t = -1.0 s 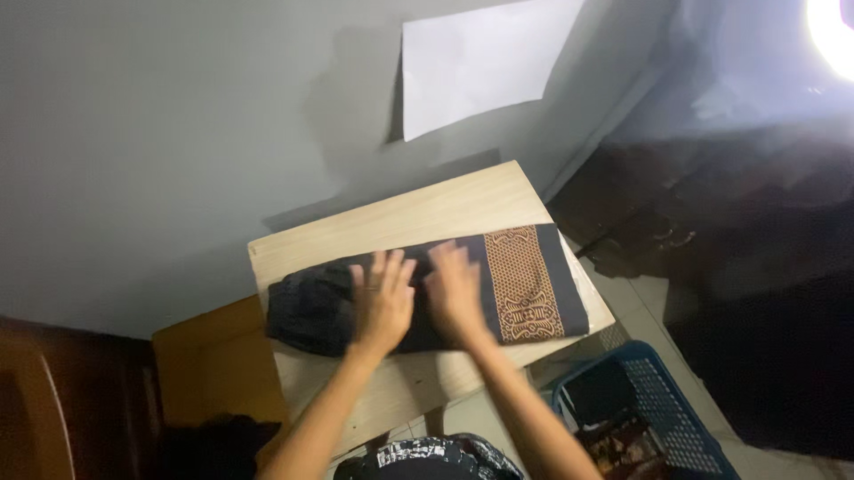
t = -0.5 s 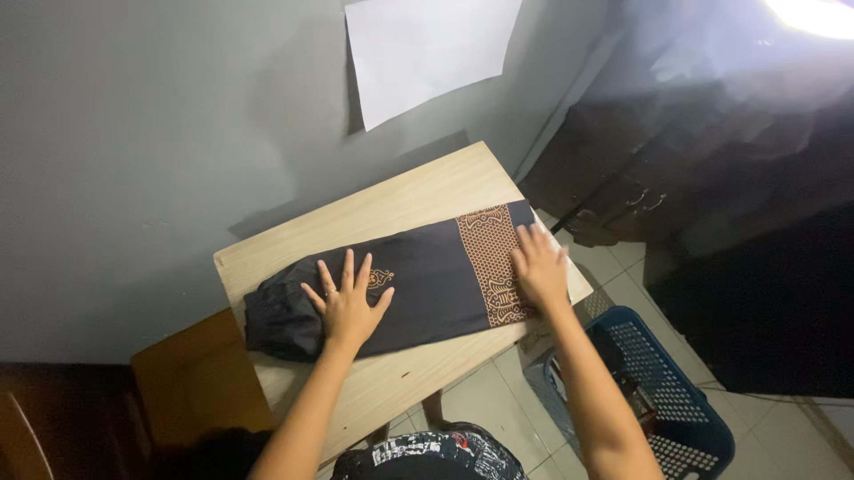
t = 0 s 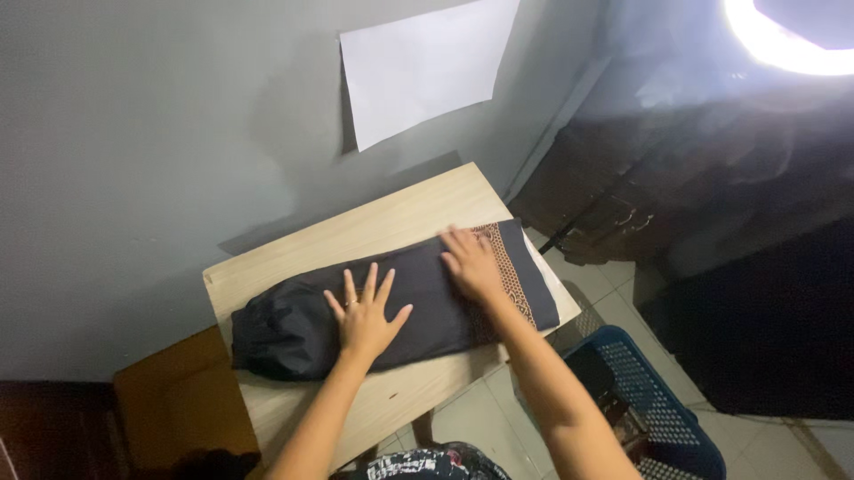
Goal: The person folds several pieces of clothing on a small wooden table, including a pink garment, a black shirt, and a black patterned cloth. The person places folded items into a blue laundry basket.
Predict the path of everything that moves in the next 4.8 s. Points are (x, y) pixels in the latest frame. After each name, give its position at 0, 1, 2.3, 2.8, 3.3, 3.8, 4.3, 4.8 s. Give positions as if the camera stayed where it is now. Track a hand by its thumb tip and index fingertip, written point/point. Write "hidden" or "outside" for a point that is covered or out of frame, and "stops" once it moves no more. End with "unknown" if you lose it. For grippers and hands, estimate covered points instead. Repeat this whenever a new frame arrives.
black cloth with gold pattern: (404, 301) (399, 289) (446, 280) (450, 284) stops
left hand: (407, 311)/(389, 273) (268, 296)/(232, 274) (409, 301)/(396, 264) (411, 318)/(402, 276) (379, 311)/(344, 288) (442, 302)/(430, 266) (465, 343)/(461, 303) (451, 292)/(451, 268)
right hand: (445, 258)/(443, 234) (531, 266)/(548, 242) (429, 293)/(427, 279) (398, 300)/(408, 268) (382, 358)/(401, 290) (463, 302)/(446, 294) (488, 305)/(501, 295) (457, 281)/(463, 257)

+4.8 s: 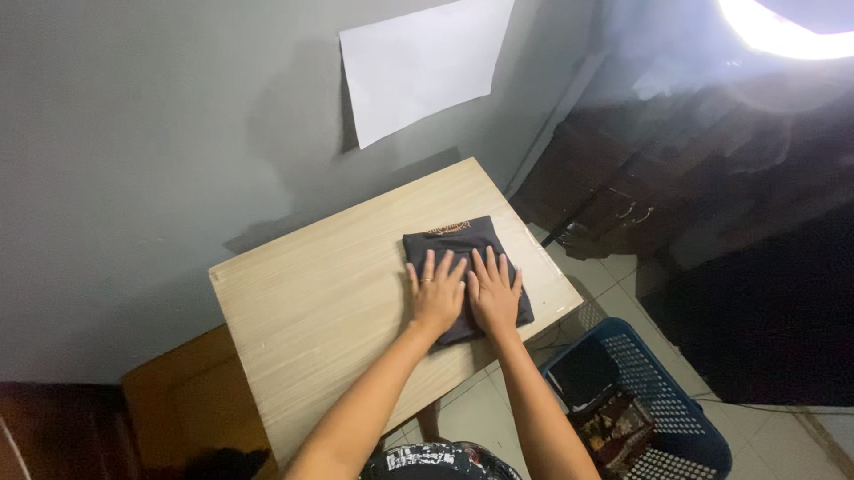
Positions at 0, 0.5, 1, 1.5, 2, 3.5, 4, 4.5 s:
black cloth with gold pattern: (467, 280) (468, 284) (452, 290) (443, 292) (461, 304) (652, 454) (592, 451) (588, 409)
left hand: (462, 286)/(461, 262) (458, 266)/(446, 236) (402, 272)/(381, 270) (418, 295)/(388, 283) (423, 306)/(425, 284) (622, 438)/(623, 411) (573, 433)/(570, 407) (571, 401)/(566, 370)
right hand: (468, 275)/(473, 251) (460, 263)/(460, 238) (496, 266)/(514, 253) (467, 287)/(480, 287) (499, 328)/(502, 294) outside outside/(619, 471) (602, 442)/(611, 449)

